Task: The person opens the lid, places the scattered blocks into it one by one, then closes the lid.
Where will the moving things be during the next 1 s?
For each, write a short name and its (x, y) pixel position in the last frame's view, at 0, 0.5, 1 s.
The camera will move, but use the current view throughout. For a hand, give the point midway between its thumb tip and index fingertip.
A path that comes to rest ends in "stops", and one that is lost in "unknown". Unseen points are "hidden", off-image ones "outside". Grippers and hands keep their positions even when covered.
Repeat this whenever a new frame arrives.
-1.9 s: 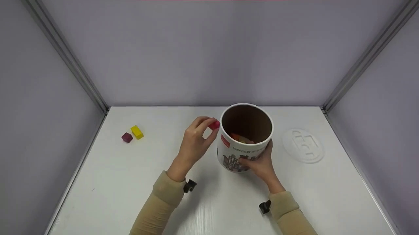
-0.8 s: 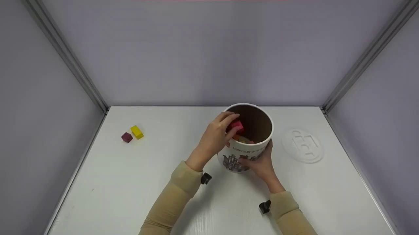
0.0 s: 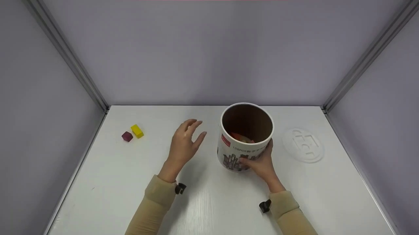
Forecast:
left hand: (203, 127) (174, 137) (143, 140)

